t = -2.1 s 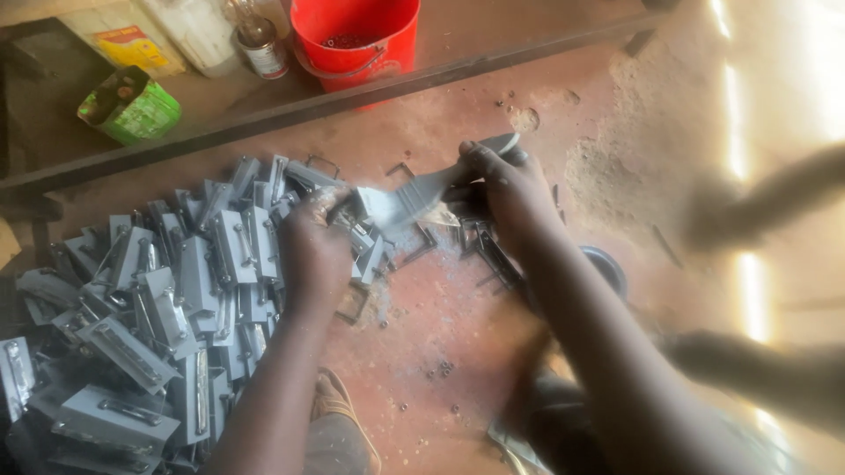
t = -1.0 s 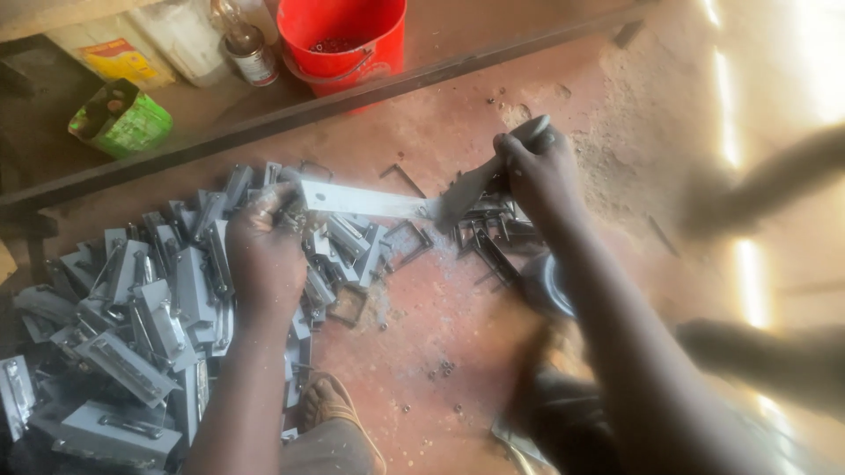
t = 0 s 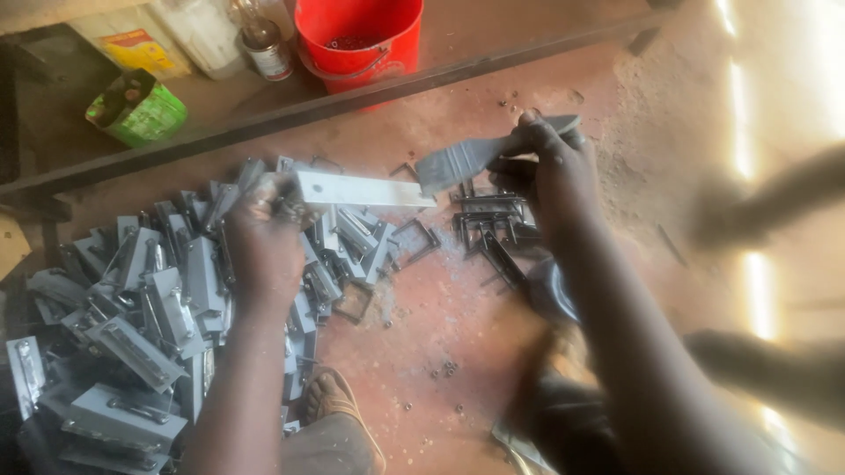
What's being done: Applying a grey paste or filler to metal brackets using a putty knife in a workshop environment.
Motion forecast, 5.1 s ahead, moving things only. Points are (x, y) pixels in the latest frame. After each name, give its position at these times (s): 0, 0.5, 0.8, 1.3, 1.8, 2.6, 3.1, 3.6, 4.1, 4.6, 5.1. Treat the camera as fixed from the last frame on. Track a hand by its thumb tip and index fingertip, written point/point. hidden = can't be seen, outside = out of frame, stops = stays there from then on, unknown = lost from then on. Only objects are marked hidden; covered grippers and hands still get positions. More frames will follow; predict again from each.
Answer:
grey paint brush: (491, 149) (479, 177) (467, 187) (476, 187) (441, 170) (483, 180) (479, 175) (576, 237) (580, 283) (581, 280) (611, 286)
grey metal bracket with holes: (359, 191) (353, 191) (381, 216) (378, 208) (401, 228) (367, 268) (368, 233) (392, 239) (401, 243) (414, 242) (412, 228)
left hand: (293, 183)/(300, 174) (293, 180)/(305, 181) (337, 211)/(355, 205) (323, 205)/(332, 189) (344, 218)/(355, 207) (338, 268)/(353, 256) (317, 244)/(325, 236) (334, 252)/(347, 234) (342, 258)/(360, 236) (361, 256)/(373, 234) (361, 237)/(368, 217)
right hand: (516, 119)/(515, 134) (504, 136)/(504, 151) (472, 145)/(477, 155) (480, 154)/(485, 169) (469, 131)/(468, 146) (490, 146)/(494, 160) (487, 139)/(490, 155) (590, 215)/(587, 223) (581, 275)/(575, 272) (584, 279)/(585, 275) (625, 269)/(628, 265)

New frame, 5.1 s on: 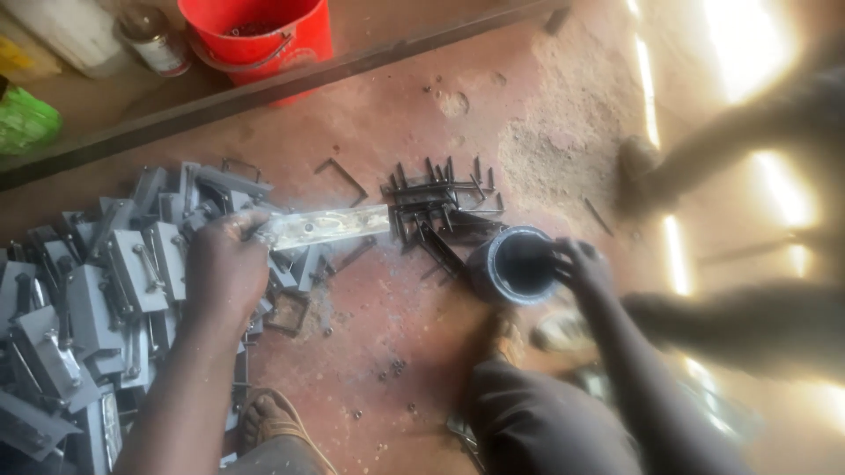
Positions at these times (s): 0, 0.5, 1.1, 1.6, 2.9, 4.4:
grey paint brush: (544, 264) (428, 133) (352, 177) (364, 167) (436, 132) (374, 149)
grey metal bracket with holes: (325, 227) (304, 204) (270, 207) (292, 210) (293, 198) (310, 207)
left hand: (264, 244)/(274, 221) (233, 206)/(240, 196) (235, 214)/(248, 206) (235, 207)/(245, 200) (204, 202)/(214, 201) (240, 206)/(250, 202)
right hand: (555, 246)/(558, 241) (454, 137)/(456, 150) (367, 152)/(380, 159) (372, 141)/(384, 148) (453, 109)/(459, 110) (395, 120)/(405, 123)

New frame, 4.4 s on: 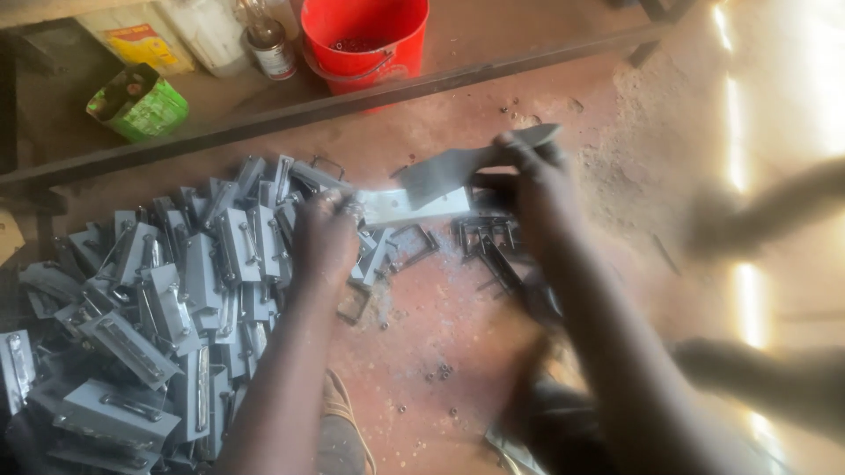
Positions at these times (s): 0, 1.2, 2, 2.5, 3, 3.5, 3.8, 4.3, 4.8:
grey paint brush: (473, 161) (415, 193) (458, 159) (392, 202) (524, 119) (442, 174) (543, 138) (527, 146) (490, 185)
grey metal bracket with holes: (409, 206) (397, 171) (388, 174) (367, 164) (376, 178) (396, 192) (388, 183) (400, 208) (395, 214)
left hand: (355, 199)/(358, 196) (325, 202)/(330, 202) (326, 204)/(325, 207) (314, 202)/(321, 206) (319, 201)/(322, 199) (342, 189)/(353, 193) (320, 187)/(329, 187) (357, 224)/(359, 213) (346, 227)/(352, 213)
right hand: (499, 138)/(502, 141) (445, 176)/(441, 168) (472, 153)/(475, 142) (388, 228)/(384, 218) (544, 117)/(537, 126) (463, 147)/(467, 148) (557, 121)/(558, 126) (540, 118)/(544, 130) (483, 166)/(473, 168)

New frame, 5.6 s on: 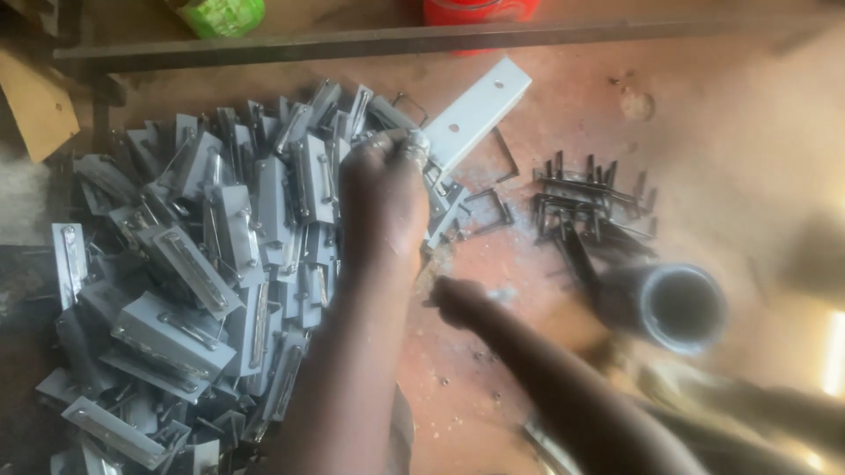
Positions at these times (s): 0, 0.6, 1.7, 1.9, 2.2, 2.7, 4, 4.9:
grey paint brush: (486, 296) (491, 317) hidden hidden (568, 297) hidden (658, 203) (657, 212)
grey metal bracket with holes: (471, 119) (494, 132) (528, 155) (523, 157) (524, 157) (562, 159) (537, 197) (544, 206)
square metal U-bolt: (488, 214) (488, 214) (492, 274) (495, 272) (503, 283) stops
left hand: (410, 145)/(419, 148) (442, 156)/(448, 153) (474, 166)/(483, 181) (466, 171)/(479, 186) (469, 166)/(478, 174) (496, 167)/(491, 160) (483, 169)/(476, 159) (489, 177)/(479, 163)
right hand: (454, 308)/(450, 301) (433, 306)/(440, 298) (522, 289)/(519, 298) (512, 284)/(506, 286) (520, 285)/(524, 278) (605, 227)/(606, 230) (629, 230)/(608, 190) (627, 230)/(609, 193)

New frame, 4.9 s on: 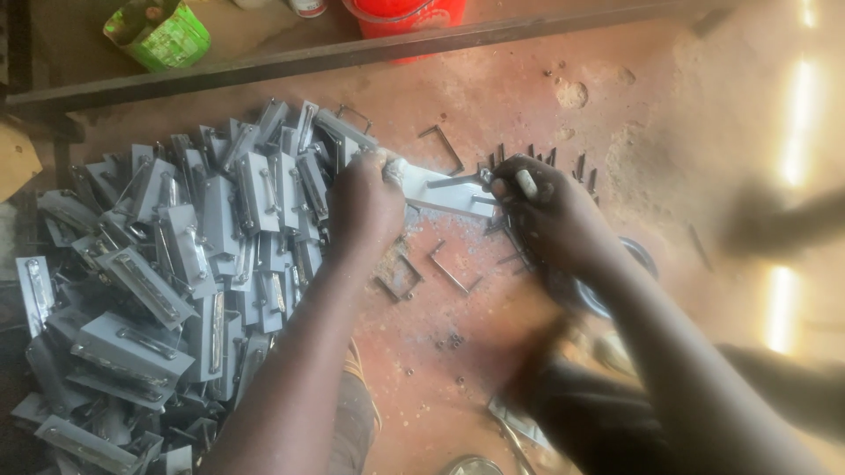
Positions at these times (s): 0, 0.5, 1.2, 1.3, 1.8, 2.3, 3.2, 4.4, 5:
grey paint brush: (528, 187) (515, 196) (513, 202) (504, 211) (515, 253) (489, 259) (461, 235) (541, 156) (533, 163)
grey metal bracket with holes: (445, 193) (439, 191) (472, 235) (481, 254) (473, 183) (455, 176) (389, 276) (375, 132) (381, 122)
dark metal U-bolt: (473, 185) (462, 190) (476, 242) (484, 256) hidden hidden hidden (387, 122) (401, 105)
left hand: (389, 172)/(385, 160) (389, 177)/(388, 165) (440, 194)/(456, 193) (453, 198)/(459, 200) (421, 185)/(405, 183) (458, 197)/(451, 220) (410, 256)/(365, 272) (364, 183)/(318, 123) (410, 161)/(331, 92)
right hand: (504, 206)/(490, 175) (489, 202)/(482, 185) (493, 200)/(481, 189) (489, 211)/(480, 200) (485, 197)/(484, 210) (462, 212)/(457, 212) (463, 232)/(457, 231) (574, 129)/(548, 149) (546, 133)/(551, 162)

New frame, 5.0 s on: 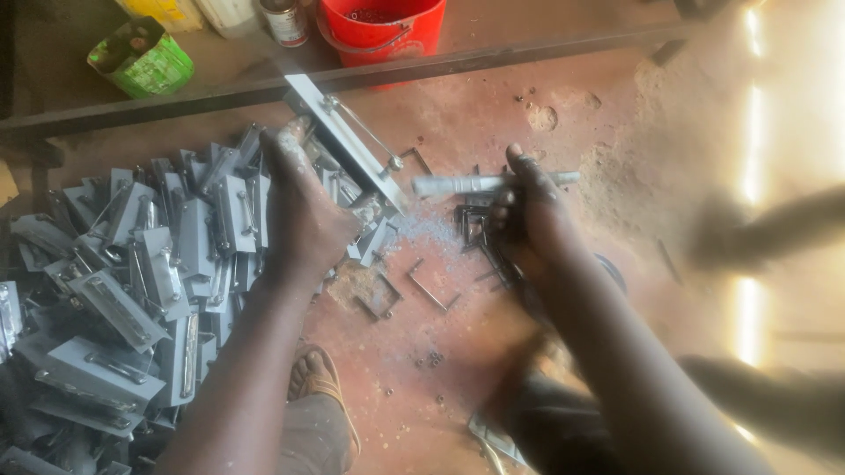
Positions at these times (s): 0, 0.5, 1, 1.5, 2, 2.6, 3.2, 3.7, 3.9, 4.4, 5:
grey paint brush: (491, 183) (468, 196) (424, 228) (410, 244) (485, 223) (475, 286) (470, 321) (555, 197) (545, 252) (511, 252) (489, 256)
grey metal bracket with holes: (343, 148) (336, 139) (323, 185) (332, 187) (350, 212) (367, 226) (381, 208) (416, 197) (415, 198) (406, 196) (395, 204)
dark metal U-bolt: (362, 132) (357, 125) (329, 164) (334, 171) hidden hidden hidden hidden hidden hidden hidden
square metal U-bolt: (430, 288) (430, 288) (430, 288) (430, 288) (430, 288) (428, 289) (438, 274) (508, 108) (529, 135) (465, 178) (435, 190)
left hand: (372, 183)/(295, 121) (376, 179)/(297, 120) (312, 214)/(278, 172) (321, 217)/(287, 183) (341, 189)/(342, 236) (346, 189)/(366, 257) (370, 195)/(379, 259) (391, 169)/(426, 242) (392, 172)/(427, 244) (386, 171)/(423, 238) (369, 172)/(408, 242)
right hand: (502, 156)/(507, 183) (483, 170)/(494, 185) (409, 217)/(430, 224) (405, 238)/(422, 243) (476, 202)/(479, 211) (453, 293)/(457, 292) (446, 282)/(444, 283) (513, 151)/(524, 168) (526, 174)/(524, 198) (469, 205)/(469, 214) (454, 225)/(448, 218)

